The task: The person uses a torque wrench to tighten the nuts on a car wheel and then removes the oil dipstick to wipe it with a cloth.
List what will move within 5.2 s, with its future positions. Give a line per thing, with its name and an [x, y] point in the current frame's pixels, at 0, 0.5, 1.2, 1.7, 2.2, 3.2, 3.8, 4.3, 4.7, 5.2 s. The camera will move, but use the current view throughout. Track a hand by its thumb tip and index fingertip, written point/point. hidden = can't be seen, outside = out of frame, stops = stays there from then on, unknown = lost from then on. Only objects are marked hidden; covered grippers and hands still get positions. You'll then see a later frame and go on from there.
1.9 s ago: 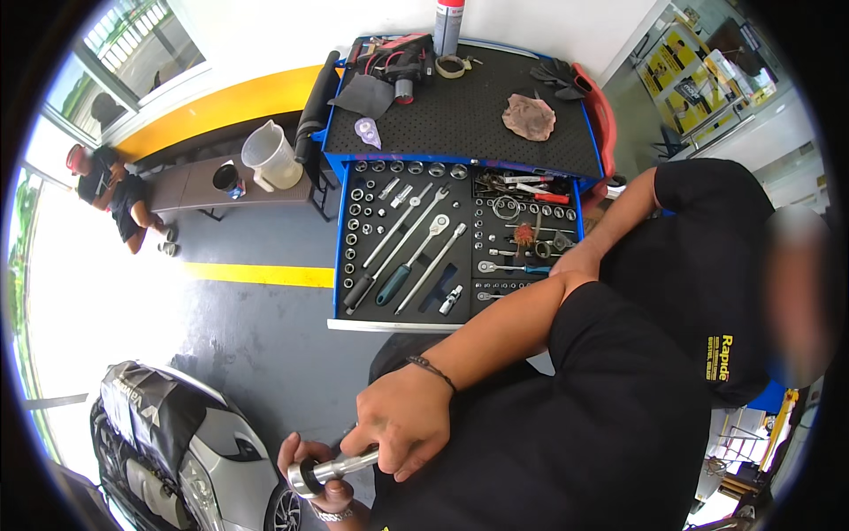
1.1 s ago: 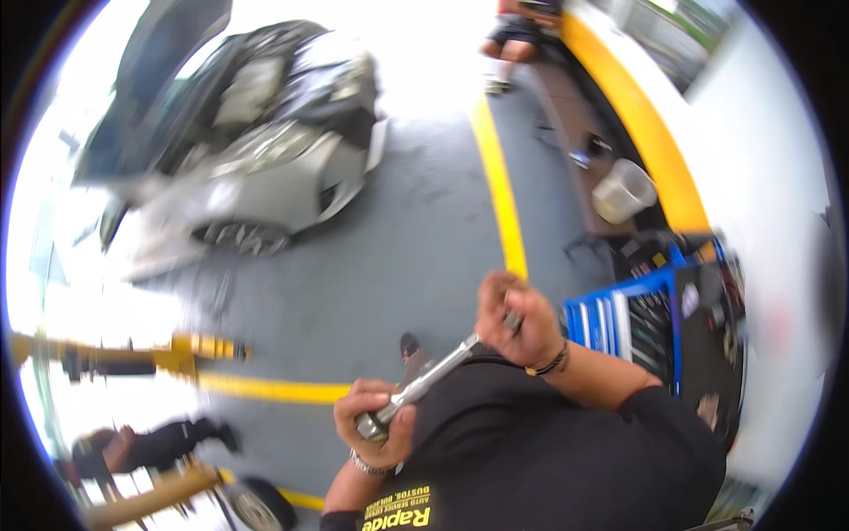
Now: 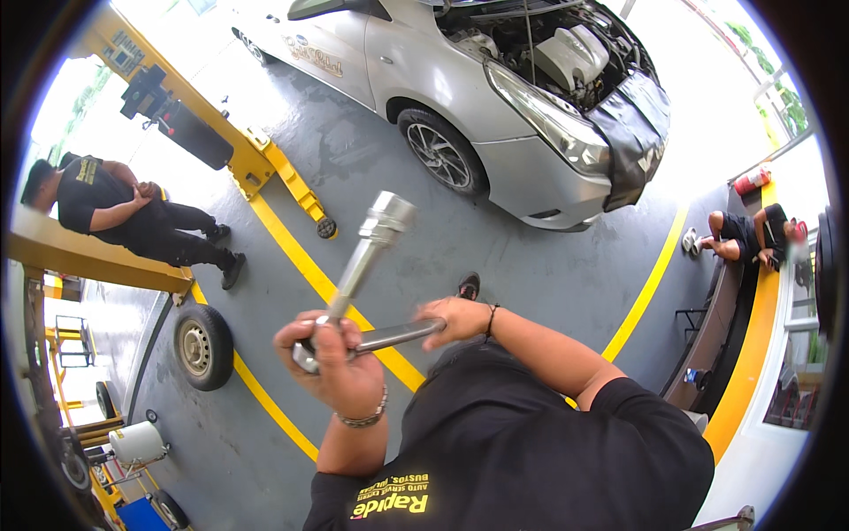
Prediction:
chrome torque wrench with extension and socket: [385, 337] [451, 233] [452, 203] [451, 198] [451, 204] [434, 185] [438, 192] [447, 192] [449, 193] [442, 198]
left hand: [323, 326]/[310, 326] [383, 219]/[375, 210] [434, 185]/[432, 188] [437, 182]/[436, 183] [441, 182]/[439, 188] [419, 170]/[421, 170] [420, 170]/[418, 175] [428, 174]/[427, 176] [429, 170]/[428, 171] [427, 177]/[425, 182]
right hand: [427, 345]/[413, 311] [501, 244]/[517, 241] [473, 213]/[487, 216] [467, 204]/[478, 207] [467, 211]/[481, 215] [446, 190]/[460, 194] [455, 200]/[468, 205] [469, 201]/[482, 203] [470, 208]/[483, 211] [464, 209]/[478, 213]

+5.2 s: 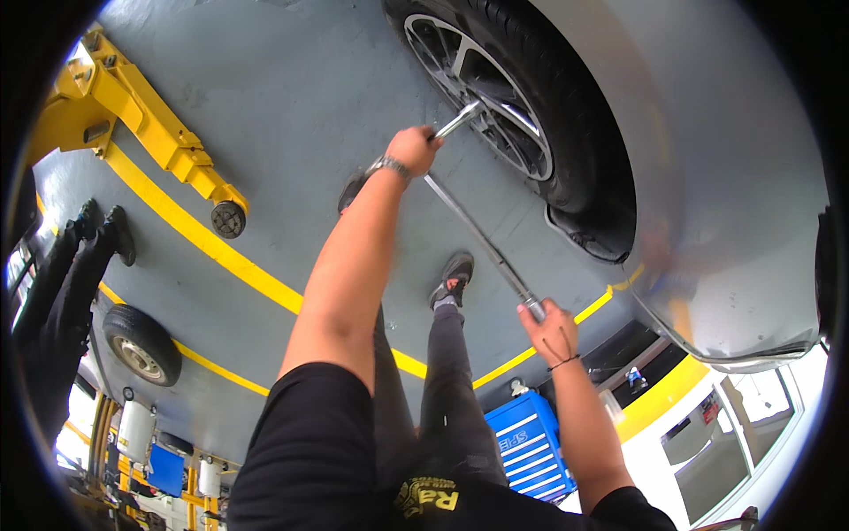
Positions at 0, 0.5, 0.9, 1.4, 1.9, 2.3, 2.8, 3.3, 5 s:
chrome torque wrench with extension and socket: [478, 235] [471, 214] [476, 213] [468, 234] [331, 382] hidden hidden hidden hidden
left hand: [441, 138]/[432, 139] [435, 125]/[430, 124] [440, 116]/[432, 113] [415, 151]/[409, 148] [196, 456]/[199, 431] unknown
right hand: [521, 308]/[540, 317] [507, 278]/[524, 287] [510, 276]/[531, 288] [501, 293]/[523, 294] [425, 331]/[430, 310] [55, 187]/[73, 116] unknown

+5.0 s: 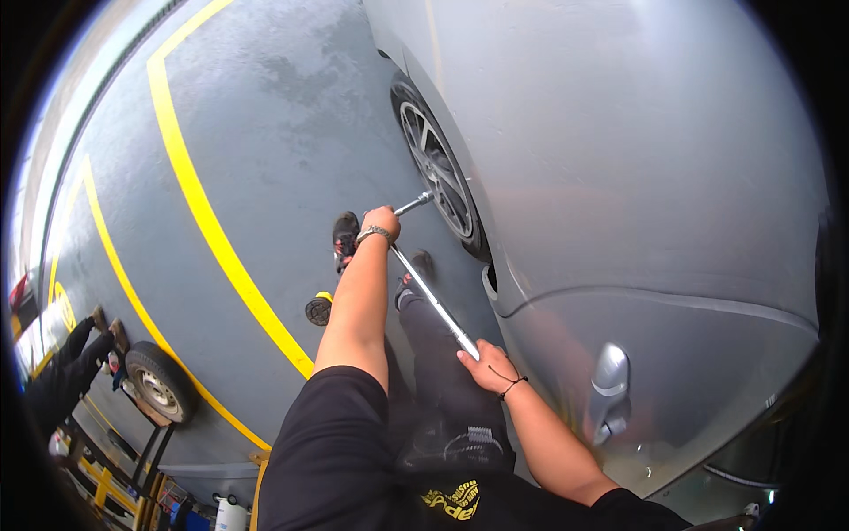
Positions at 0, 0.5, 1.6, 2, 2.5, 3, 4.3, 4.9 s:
chrome torque wrench with extension and socket: [432, 300] [427, 280] [421, 269] [421, 253] [412, 245] [425, 277] [415, 272] [413, 263]
left hand: [395, 219]/[390, 217] [415, 213]/[411, 210] [405, 198]/[401, 199] [402, 179]/[400, 180] [408, 174]/[400, 176] [410, 198]/[407, 200] [399, 204]/[395, 203] [408, 195]/[405, 193]
right hand: [461, 355]/[477, 356] [445, 331]/[460, 340] [445, 328]/[460, 338] [439, 307]/[456, 316] [435, 309]/[446, 317] [446, 341]/[462, 350] [435, 321]/[454, 326] [427, 314]/[442, 322]

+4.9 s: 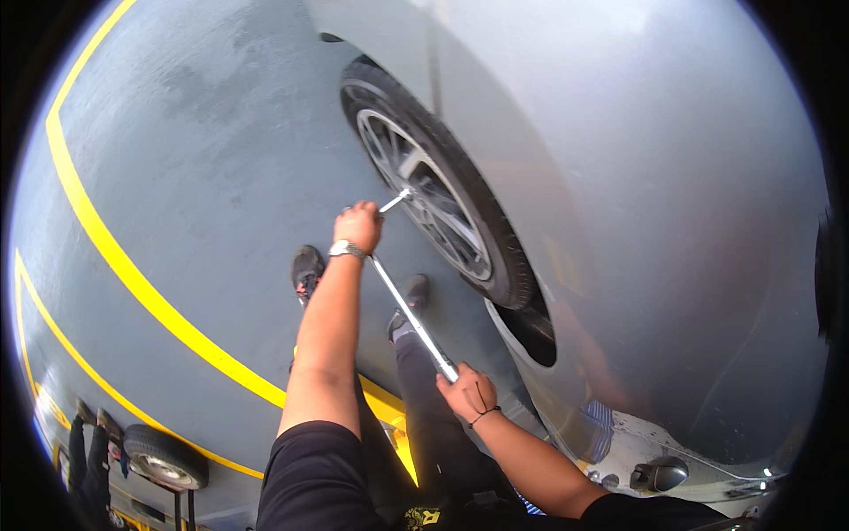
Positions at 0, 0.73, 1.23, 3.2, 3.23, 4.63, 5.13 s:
chrome torque wrench with extension and socket: [409, 315] [352, 397] hidden hidden hidden hidden hidden
left hand: [380, 219]/[374, 216] [271, 378]/[267, 375] unknown
right hand: [442, 376]/[459, 376] [431, 419]/[438, 404] [82, 312]/[77, 292] unknown

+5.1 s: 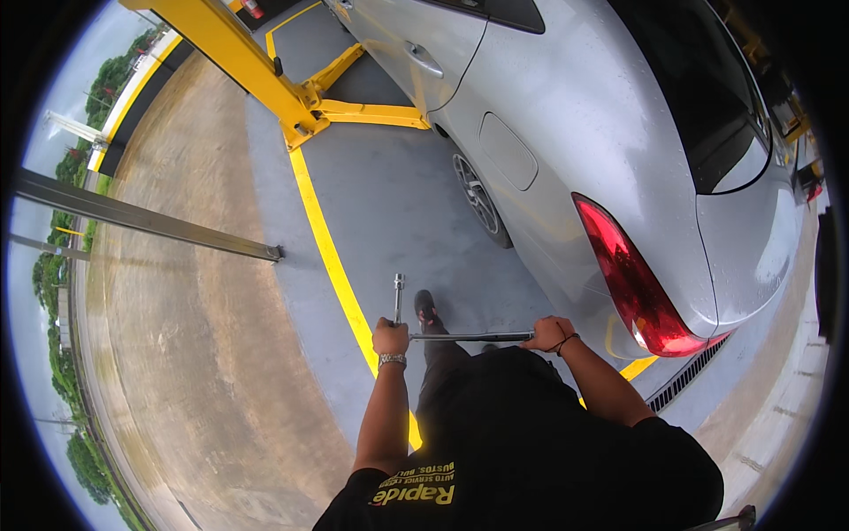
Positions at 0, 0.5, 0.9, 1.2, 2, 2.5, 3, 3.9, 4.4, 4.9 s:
chrome torque wrench with extension and socket: [471, 337] [471, 293] [474, 257] [471, 258] [463, 258] [462, 241] [462, 246] [464, 249] [466, 253] [468, 255]
left hand: [402, 325]/[393, 325] [450, 253]/[446, 255] [460, 220]/[458, 222] [465, 222]/[462, 221] [451, 222]/[449, 224] [451, 205]/[449, 206] [455, 203]/[454, 203] [458, 206]/[456, 206] [456, 210]/[455, 213] [460, 215]/[460, 213]
right hand: [523, 347]/[541, 336] [491, 316]/[507, 326] [489, 282]/[501, 290] [478, 281]/[489, 284] [476, 281]/[488, 287] [471, 261]/[482, 267] [471, 275]/[481, 282] [472, 277]/[483, 286] [483, 289]/[493, 295] [476, 282]/[487, 288]

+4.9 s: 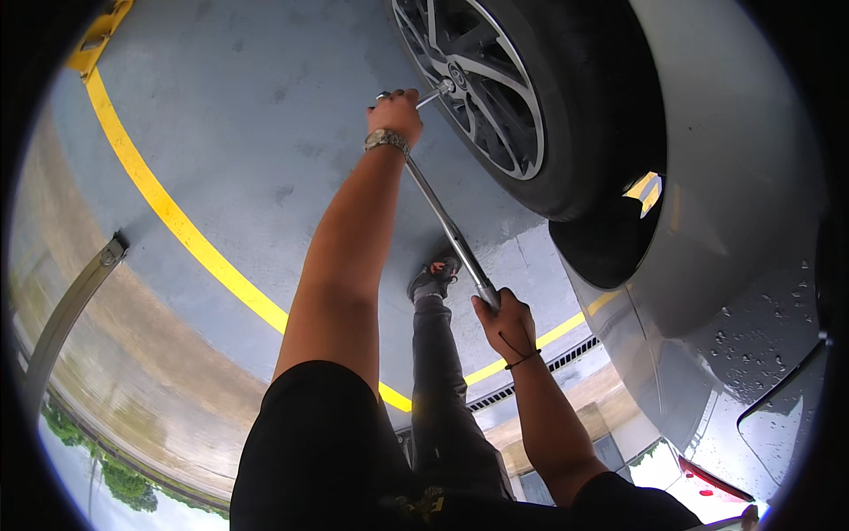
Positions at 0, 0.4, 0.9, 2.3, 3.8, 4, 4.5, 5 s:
chrome torque wrench with extension and socket: [448, 226] [447, 213] [402, 276] [66, 307] hidden hidden hidden hidden
left hand: [413, 109]/[412, 103] [423, 106]/[420, 102] [339, 191]/[331, 194] [68, 311]/[74, 325] unknown
right hand: [476, 300]/[496, 307] [470, 274]/[484, 281] [463, 336]/[486, 331] unknown

